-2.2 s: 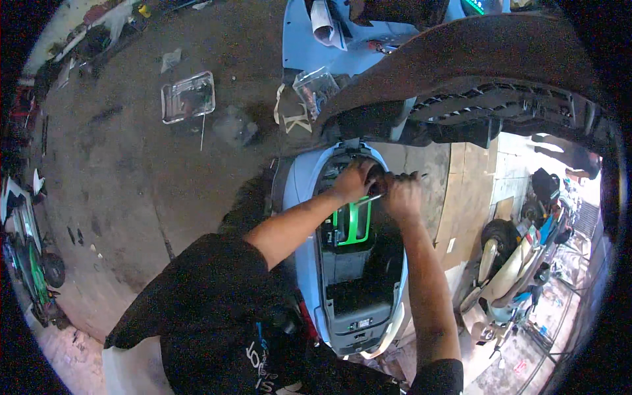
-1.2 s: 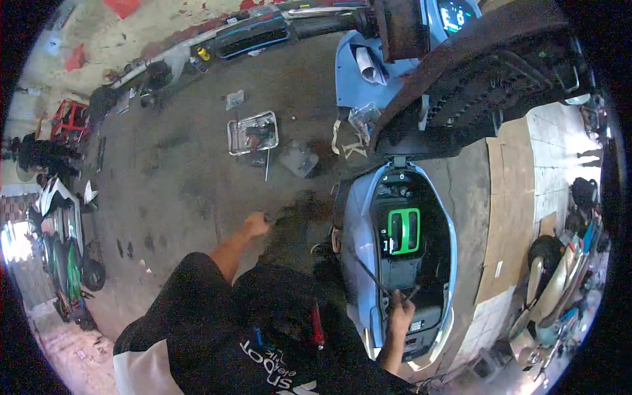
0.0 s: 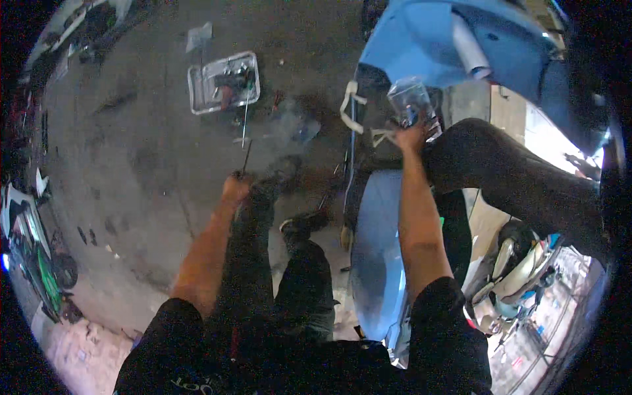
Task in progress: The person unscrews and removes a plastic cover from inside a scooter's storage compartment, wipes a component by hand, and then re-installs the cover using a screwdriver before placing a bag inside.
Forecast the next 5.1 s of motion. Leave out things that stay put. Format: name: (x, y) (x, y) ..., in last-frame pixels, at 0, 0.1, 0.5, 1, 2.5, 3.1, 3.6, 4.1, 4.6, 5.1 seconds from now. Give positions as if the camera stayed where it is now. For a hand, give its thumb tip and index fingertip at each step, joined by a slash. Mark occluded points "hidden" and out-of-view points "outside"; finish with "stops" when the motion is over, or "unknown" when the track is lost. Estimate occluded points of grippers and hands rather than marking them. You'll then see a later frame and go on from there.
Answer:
metal T-handle wrench: (245, 162) (264, 155) (257, 181) (337, 115) (350, 116) (286, 142) (326, 123) (334, 117) (317, 132) (299, 150)
clear plastic package: (413, 104) (416, 108) (405, 119) (402, 147) (422, 283) stops
dark printed tote bag with white handles: (380, 123) (380, 123) (380, 123) (380, 123) (380, 123) (389, 120) (399, 133) (389, 131) (350, 179) (323, 219)
left hand: (250, 184)/(247, 182) (262, 181)/(260, 179) (256, 200)/(251, 200) (337, 129)/(335, 126) (351, 131)/(344, 126) (296, 166)/(291, 161) (338, 137)/(330, 132) (341, 124)/(341, 123) (325, 190)/(325, 184) (314, 235)/(312, 225)
right hand: (391, 123)/(420, 107) (400, 121)/(424, 109) (400, 132)/(413, 125) (387, 182)/(400, 172) (394, 202)/(401, 191) (386, 136)/(411, 116) (405, 148)/(437, 139) (401, 139)/(428, 127) (332, 206)/(365, 177) (316, 229)/(320, 219)

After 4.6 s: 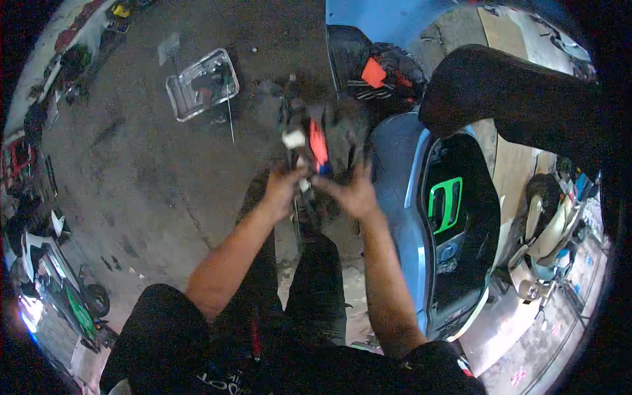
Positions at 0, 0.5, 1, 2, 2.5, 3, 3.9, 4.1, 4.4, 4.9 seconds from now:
metal T-handle wrench: (297, 108) (279, 131) (260, 157) (212, 148) (218, 149) (219, 154) (203, 125) hidden hidden hidden
dark printed tote bag with white handles: (328, 146) (309, 197) (279, 186) (255, 179) (262, 178) (264, 181) (246, 152) (231, 156) (203, 163) (226, 157)
black plastic bag bundle with orange item: (387, 77) (387, 77) (387, 77) (391, 75) (395, 75) (390, 78) (374, 70) (350, 82) (443, 209) (475, 266)
left hand: (308, 167)/(309, 161) (307, 221)/(305, 210) (280, 190)/(268, 184) (216, 188)/(217, 183) (228, 186)/(227, 181) (229, 192)/(228, 187) (211, 171)/(210, 166) (188, 168)/(196, 164) (160, 173)/(172, 170) (169, 167)/(182, 167)
right hand: (319, 183)/(353, 144) (311, 214)/(315, 202) (279, 199)/(291, 183) (392, 68)/(411, 53) (392, 79)/(407, 57) (388, 105)/(394, 65) (382, 78)/(394, 66) (365, 102)/(380, 87) (448, 232)/(467, 211) (474, 278)/(485, 271)

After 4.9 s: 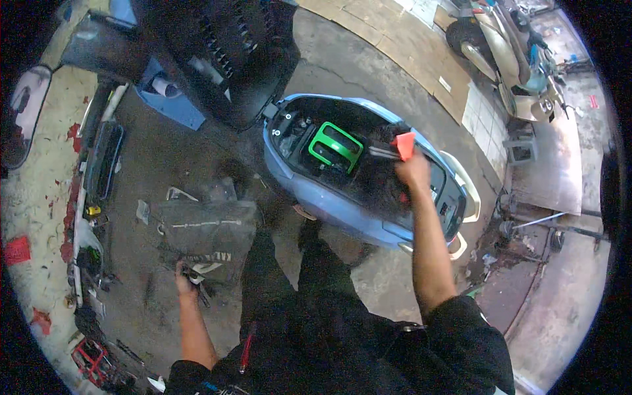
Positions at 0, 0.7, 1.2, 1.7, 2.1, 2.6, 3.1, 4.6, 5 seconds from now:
metal T-handle wrench: hidden hidden (207, 184) (241, 172) (276, 161) (327, 147) (448, 182) hidden hidden
dark printed tote bag with white handles: (205, 239) (241, 241) (250, 233) (351, 210) (388, 180) (389, 176) (391, 173) (391, 173) hidden
black plastic bag bundle with orange item: (390, 158) (383, 170) (377, 162) (404, 163) hidden hidden hidden hidden hidden
left hand: (181, 262)/(188, 259) (205, 256)/(201, 250) (215, 250)/(208, 238) (315, 207)/(306, 187) (382, 166)/(378, 158) (345, 165)/(318, 143) (422, 226)/(421, 199) (290, 196)/(273, 187) (188, 303)/(188, 303)
right hand: (401, 165)/(411, 151) (375, 182)/(395, 167) (378, 152)/(395, 136) (422, 186)/(423, 170) (405, 192)/(429, 172) (403, 181)/(427, 166) (448, 190)/(436, 185) (400, 174)/(410, 169) (218, 150)/(228, 137)

